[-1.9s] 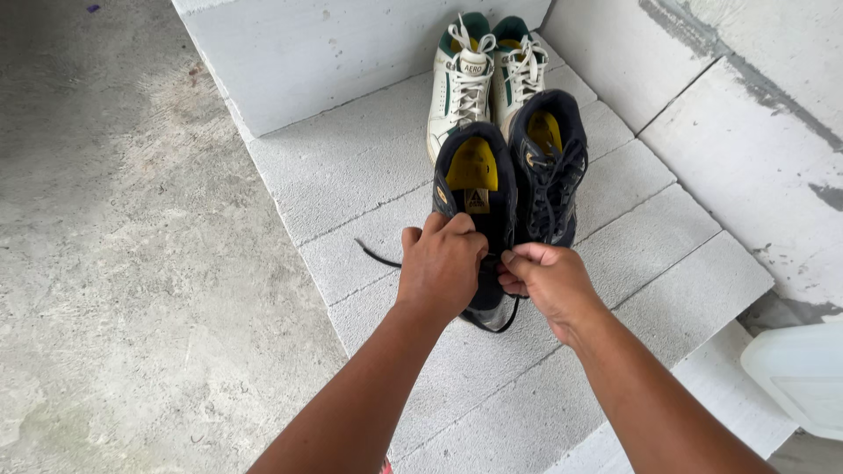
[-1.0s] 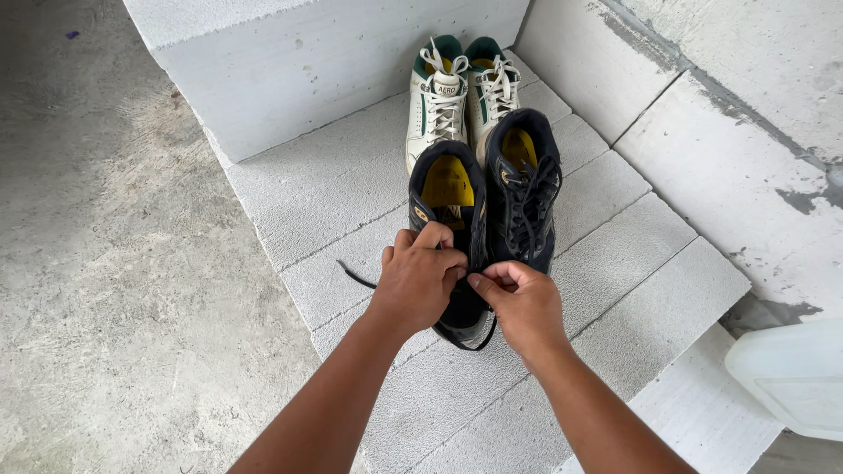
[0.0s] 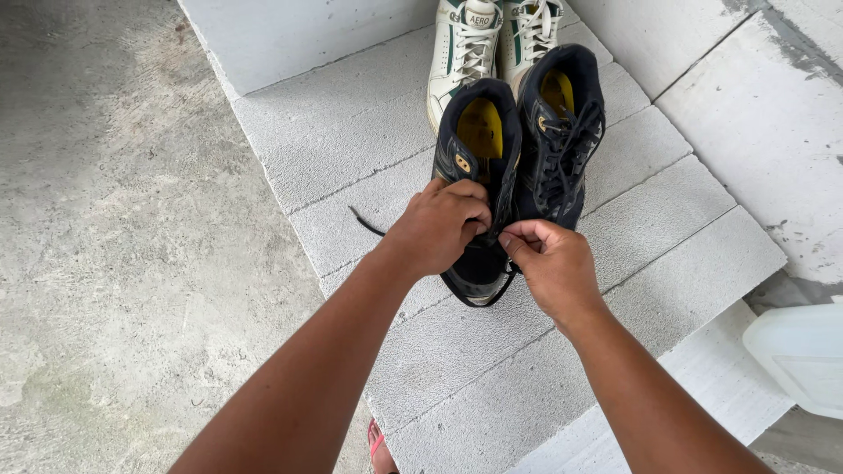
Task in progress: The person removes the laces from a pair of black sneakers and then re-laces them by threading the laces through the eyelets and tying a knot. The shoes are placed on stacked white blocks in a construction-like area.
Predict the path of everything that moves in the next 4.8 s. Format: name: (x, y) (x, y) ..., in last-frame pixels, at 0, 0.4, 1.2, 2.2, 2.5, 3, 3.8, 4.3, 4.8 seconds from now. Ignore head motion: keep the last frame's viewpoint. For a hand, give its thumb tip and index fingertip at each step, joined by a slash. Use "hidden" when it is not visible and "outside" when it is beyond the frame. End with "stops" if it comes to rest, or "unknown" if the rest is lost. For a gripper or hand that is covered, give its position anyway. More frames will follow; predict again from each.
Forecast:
black shoelace: (495, 240) (496, 238) (490, 233) (491, 229) (493, 232) (494, 232) (475, 227) (473, 237) (468, 230)
left hand: (478, 231)/(483, 230) (484, 230)/(490, 230) (478, 230)/(480, 210) (482, 222)/(481, 202) (487, 222)/(483, 204) (481, 204)/(485, 192) (310, 212)/(297, 215) (438, 239)/(431, 248) (285, 205)/(291, 222)
right hand: (504, 241)/(501, 241) (502, 243)/(502, 238) (496, 238)/(502, 233) (495, 242)/(498, 242) (497, 240)/(504, 233) (505, 235)/(509, 240) (678, 260)/(692, 262) (508, 251)/(518, 251) (588, 247)/(607, 259)

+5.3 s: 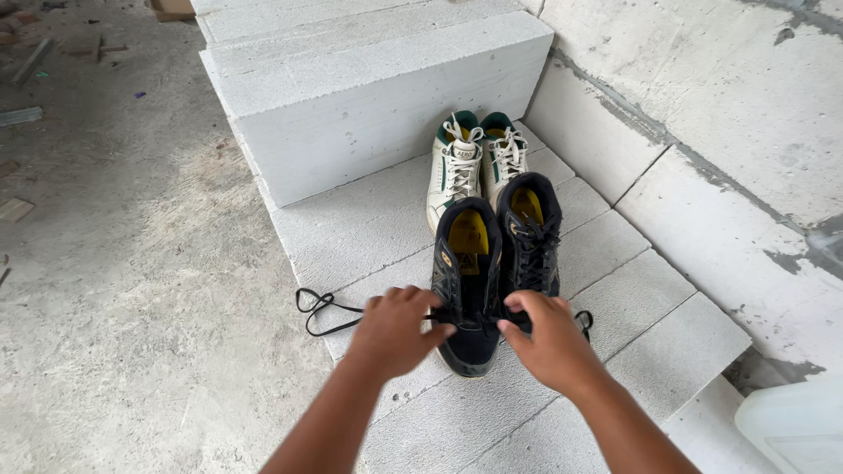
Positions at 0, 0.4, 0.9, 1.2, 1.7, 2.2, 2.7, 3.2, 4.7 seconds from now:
black shoelace: (469, 321) (467, 319) (478, 288) (507, 246) (660, 142) outside outside outside (474, 330)
left hand: (447, 329)/(429, 303) (395, 307)/(393, 322) (436, 273)/(424, 268) (499, 239)/(484, 240) (736, 39)/(686, 51) unknown
right hand: (505, 324)/(512, 305) (550, 322)/(556, 339) (547, 295)/(559, 280) (519, 239)/(517, 227) outside outside unknown

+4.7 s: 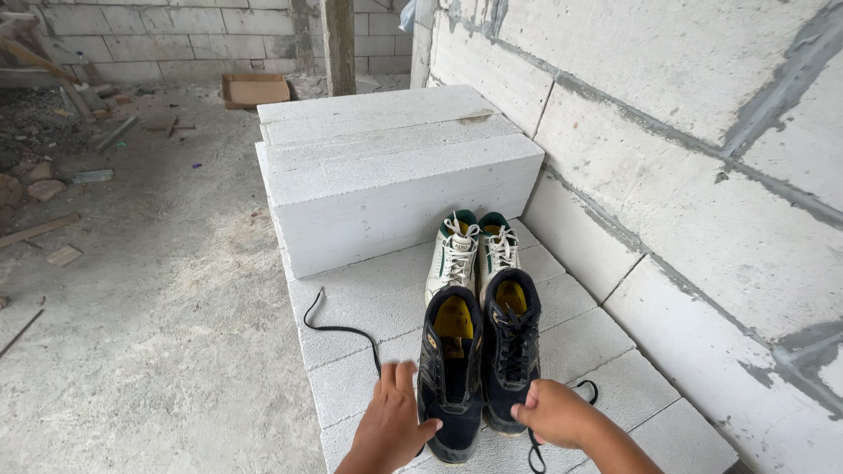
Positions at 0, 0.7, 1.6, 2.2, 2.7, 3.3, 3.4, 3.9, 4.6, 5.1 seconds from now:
black shoelace: (458, 408) (507, 243) (554, 183) (606, 170) (482, 404) (454, 396) (454, 399) (451, 402) (457, 344) (468, 371)
left hand: (440, 424)/(413, 366) (496, 209)/(494, 220) outside/(567, 4) outside (392, 257)/(380, 230) (446, 397)/(430, 389) (442, 396)/(428, 393) (434, 396)/(421, 398) (449, 229)/(461, 237) (488, 289)/(478, 310)
right hand: (516, 413)/(534, 418) (521, 206)/(525, 198) outside/(631, 26) outside (588, 328)/(597, 333) (463, 376)/(482, 384) (465, 377)/(483, 384) (469, 383)/(482, 390) (525, 284)/(528, 304) (489, 317)/(487, 280)

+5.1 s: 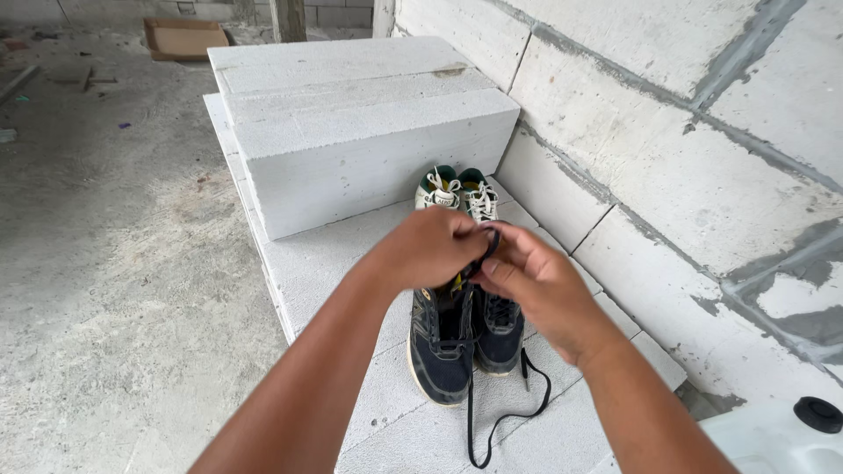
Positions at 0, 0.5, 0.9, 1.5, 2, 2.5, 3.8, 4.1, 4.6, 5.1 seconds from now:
black shoelace: (466, 323) (436, 322) (441, 346) (452, 349) (430, 377) (461, 369) (466, 360) stops
left hand: (485, 240)/(474, 263) (375, 217)/(395, 205) (445, 304)/(451, 321) (447, 308)/(448, 329) (439, 316)/(447, 319) (446, 350)/(448, 349) (448, 345)/(456, 345) (450, 349)/(457, 345) (452, 351)/(459, 345) (437, 353)/(453, 341)
right hand: (487, 268)/(480, 233) (465, 312)/(465, 294) (458, 300)/(443, 308) (449, 333)/(453, 318) (430, 379)/(432, 377) (464, 341)/(460, 345) (475, 339)/(473, 350) (472, 339)/(473, 352) (472, 346)/(465, 354) (542, 325)/(552, 319)

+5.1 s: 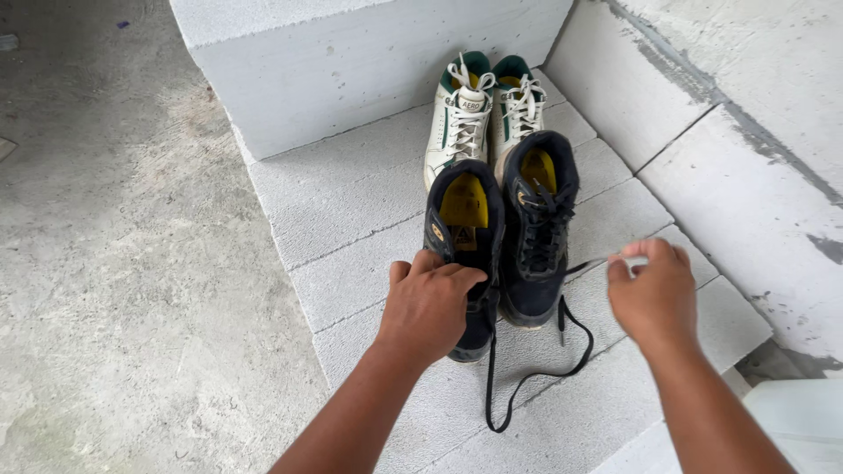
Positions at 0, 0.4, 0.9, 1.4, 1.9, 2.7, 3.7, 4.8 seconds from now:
black sneaker with yellow insole: (465, 258) (466, 266) (459, 263) (458, 267) (449, 264) (451, 263) (456, 261) (462, 256)
black shoelace: (498, 300) (488, 307) (487, 300) (492, 308) (525, 318) (507, 301) (482, 301) (477, 313)
left hand: (456, 294)/(479, 279) (446, 270)/(451, 231) (448, 259)/(432, 214) (447, 259)/(429, 218) (441, 258)/(429, 215) (480, 232)/(477, 238) (448, 265)/(425, 273) (434, 290)/(431, 283)
right hand: (602, 260)/(617, 252) (512, 291)/(516, 296) (538, 285)/(538, 292) (497, 300)/(504, 308) (574, 314)/(599, 310) (545, 246)/(540, 261) (463, 270)/(461, 270) (454, 289)/(452, 285)

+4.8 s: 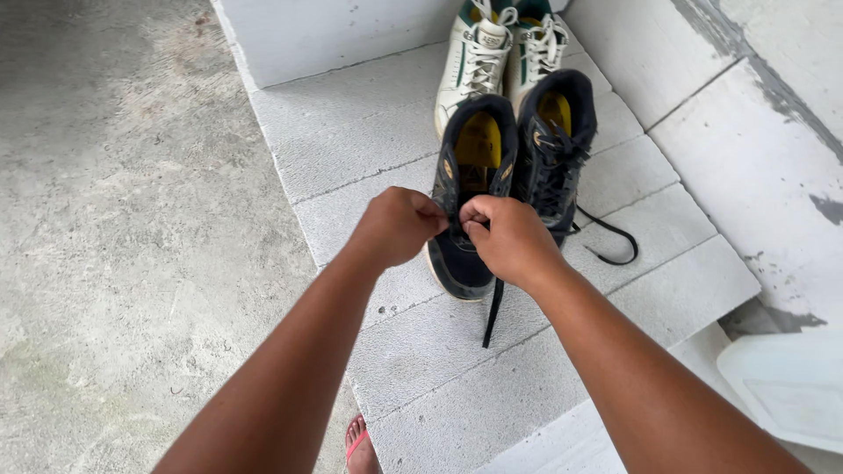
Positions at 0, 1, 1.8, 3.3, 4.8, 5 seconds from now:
black shoelace: (485, 250) (483, 242) (471, 227) (577, 136) (461, 225) (456, 221)
left hand: (443, 227)/(440, 221) (433, 220)/(421, 193) (445, 241)/(437, 214) (559, 145)/(532, 122) (516, 249)/(516, 264) (516, 268)/(502, 283)
right hand: (465, 225)/(462, 222) (523, 223)/(495, 201) (521, 224)/(511, 196) (609, 114)/(635, 102) (520, 206)/(505, 273) (502, 208)/(482, 227)

